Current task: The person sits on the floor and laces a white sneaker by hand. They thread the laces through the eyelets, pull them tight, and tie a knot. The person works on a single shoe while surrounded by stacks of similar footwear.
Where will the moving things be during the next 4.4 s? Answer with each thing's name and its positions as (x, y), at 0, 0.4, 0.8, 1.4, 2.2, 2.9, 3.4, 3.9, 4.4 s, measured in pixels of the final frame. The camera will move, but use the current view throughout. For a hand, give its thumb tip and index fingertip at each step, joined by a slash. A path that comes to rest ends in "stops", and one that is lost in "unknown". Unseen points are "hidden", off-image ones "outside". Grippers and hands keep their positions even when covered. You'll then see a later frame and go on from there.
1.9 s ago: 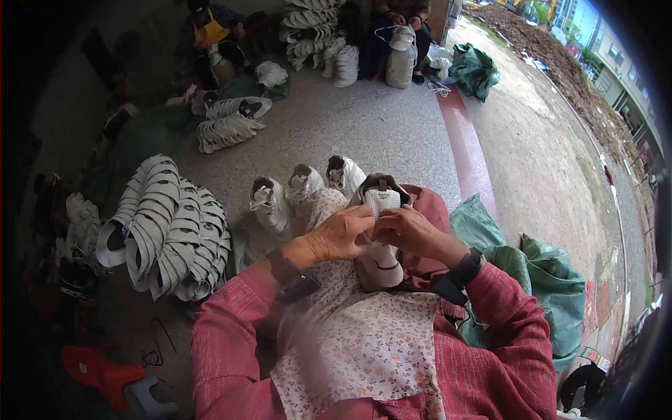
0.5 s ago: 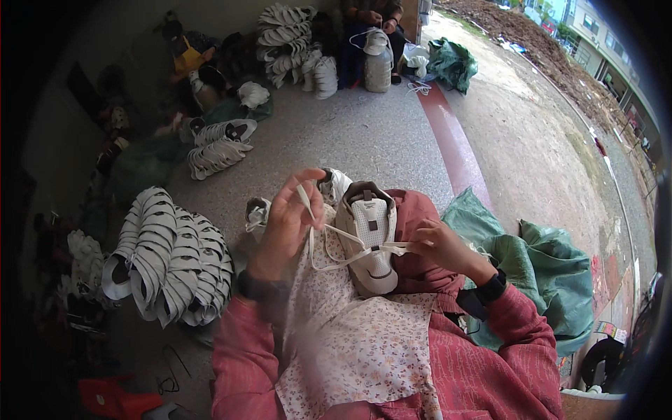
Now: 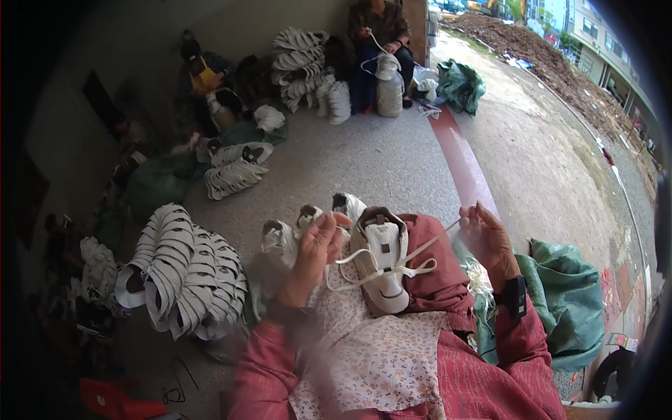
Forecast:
white shoelace: (380, 272) (383, 273) (382, 271) (381, 268) (418, 207) (447, 200) (428, 225) (399, 262) (387, 269)
left hand: (329, 216)/(348, 222) (339, 210)/(356, 211) (340, 205)/(358, 204) (346, 207)/(362, 209) (396, 316)/(402, 299) (377, 267)/(388, 247) (382, 265)/(393, 243) (327, 223)/(340, 226) (219, 262)/(231, 262)
right hand: (478, 205)/(472, 208) (429, 184)/(424, 167) (364, 187)/(361, 182) (355, 206)/(348, 200) (483, 14)/(474, 16) unknown

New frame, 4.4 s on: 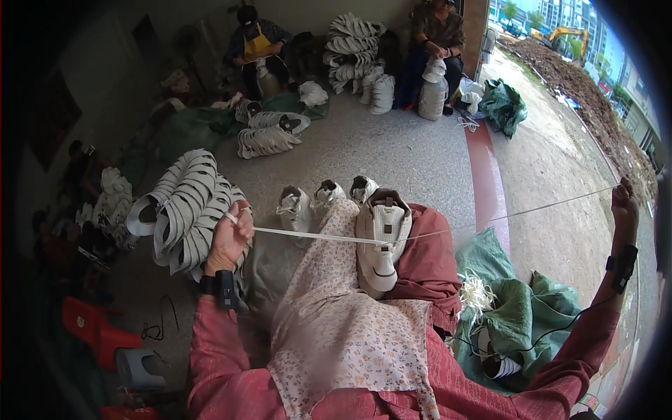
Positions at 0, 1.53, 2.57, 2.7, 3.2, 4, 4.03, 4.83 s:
white shoelace: (384, 244) (400, 266) (384, 247) (384, 246) (396, 246) stops
left hand: (234, 204)/(245, 207) (437, 363)/(427, 355) (271, 229)/(270, 223) (315, 224)/(318, 216) (393, 240)/(394, 235) (395, 245)/(395, 242) (395, 245)/(395, 242) (391, 237)/(389, 232)
right hand: (625, 182)/(624, 175) (397, 252)/(385, 244) (543, 277)/(540, 275) (525, 259)/(518, 260) (410, 248)/(410, 245) (404, 253)/(404, 250) (406, 249)/(407, 240) (400, 247)/(408, 237)

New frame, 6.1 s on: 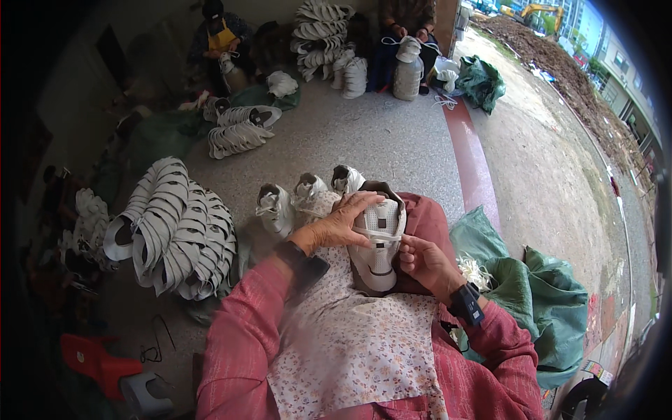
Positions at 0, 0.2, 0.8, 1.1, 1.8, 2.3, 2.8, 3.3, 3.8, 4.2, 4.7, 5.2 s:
white shoelace: (382, 237) (384, 237) (385, 243) (374, 236) (364, 242) (365, 232) (371, 239) (342, 240) (353, 245) (362, 251) (368, 252) (371, 248)
left hand: (364, 246)/(384, 199) (364, 249)/(386, 203) (375, 234)/(371, 229) (353, 198)/(349, 198) (339, 238)/(349, 253) (322, 220)/(336, 225) (211, 218)/(232, 237) (151, 214)/(157, 212) (301, 217)/(308, 222) (359, 243)/(354, 245) (365, 239)/(360, 238) (367, 244)/(362, 231)
right hand: (405, 235)/(401, 242) (410, 235)/(406, 241) (405, 234)/(398, 239) (396, 239)/(392, 242) (385, 224)/(387, 218) (432, 202)/(427, 201) (517, 265)/(519, 266) (403, 242)/(405, 238) (375, 247)/(375, 244) (376, 256)/(370, 247) (380, 257)/(373, 249) (378, 240)/(372, 236)

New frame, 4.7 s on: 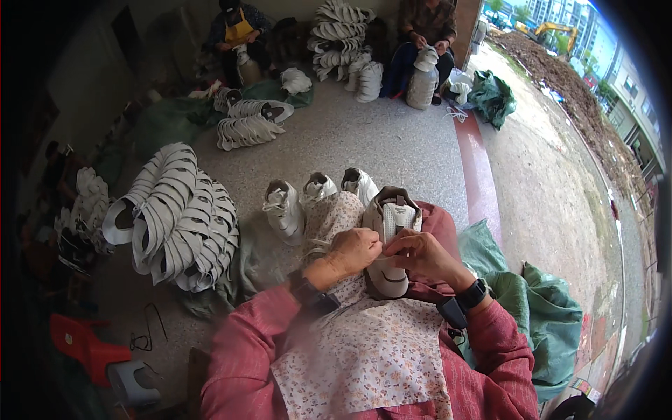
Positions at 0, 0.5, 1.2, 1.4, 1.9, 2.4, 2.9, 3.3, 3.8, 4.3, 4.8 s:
white shoelace: (382, 256) (385, 253) (400, 248) (380, 252) (380, 257) (386, 254) (378, 258) (405, 237) (411, 241) stops
left hand: (379, 244)/(374, 242) (382, 249)/(379, 235) (379, 253)/(374, 244) (372, 251)/(369, 245) (375, 252)/(369, 244) (378, 270)/(379, 238) (374, 268)/(371, 237) (382, 266)/(380, 249) (379, 257)/(377, 253) (391, 250)/(388, 246) (419, 263)/(425, 253)
right hand: (394, 262)/(389, 254) (393, 246)/(388, 241) (402, 230)/(399, 227) (383, 246)/(380, 244) (382, 246)/(379, 241) (405, 236)/(399, 230) (381, 248)/(377, 240) (431, 190)/(439, 188) (478, 176)/(476, 183) (572, 203)/(573, 204) (572, 199)/(567, 186)

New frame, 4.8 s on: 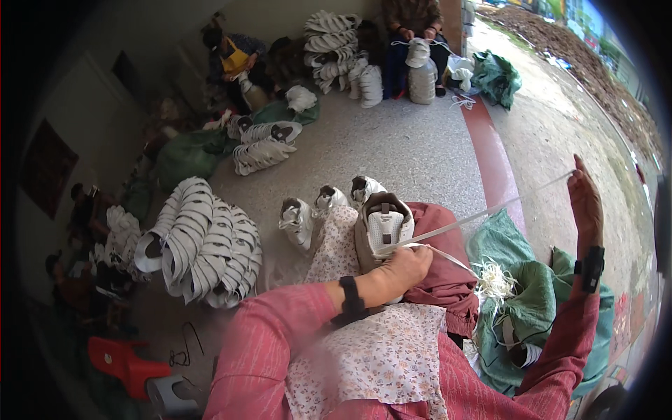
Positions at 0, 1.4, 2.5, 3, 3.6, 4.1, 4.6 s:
white shoelace: (412, 241) (390, 246) (389, 247) (400, 250) (404, 253) (406, 250) (363, 238)
left hand: (417, 266)/(423, 254) (268, 256)/(265, 246) (353, 236)/(347, 229) (398, 246)/(399, 240) (398, 247)/(398, 242) (389, 232)/(387, 232) (247, 192)/(243, 182)
right hand: (581, 171)/(575, 157) (525, 212)/(525, 209) (459, 252)/(457, 255) (413, 252)/(411, 251) (408, 249)/(406, 244) (410, 243)/(407, 229) (409, 237)/(405, 226)

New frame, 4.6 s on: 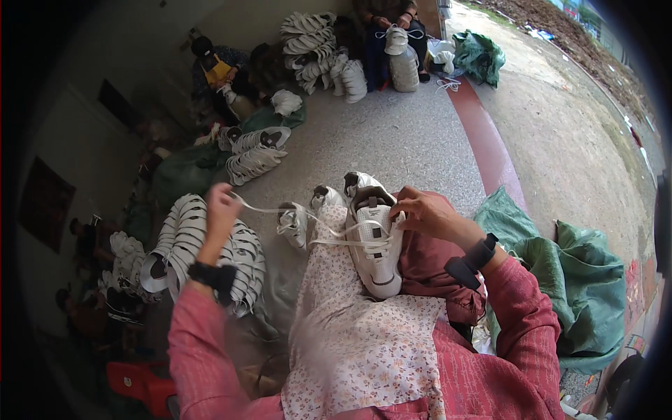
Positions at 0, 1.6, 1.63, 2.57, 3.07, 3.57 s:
white shoelace: (357, 234) (372, 248) (371, 248) (377, 240) (364, 244) (370, 242)
left hand: (237, 203)/(232, 194) (391, 216)/(376, 225) (391, 215)/(377, 225) (375, 191)/(368, 205) (343, 250)/(348, 264) (255, 212)/(264, 211)
right hand: (401, 229)/(395, 218) (406, 238)/(395, 236) (404, 239)/(395, 238) (407, 241)/(403, 232) (386, 231)/(378, 222) (522, 198)/(514, 213)

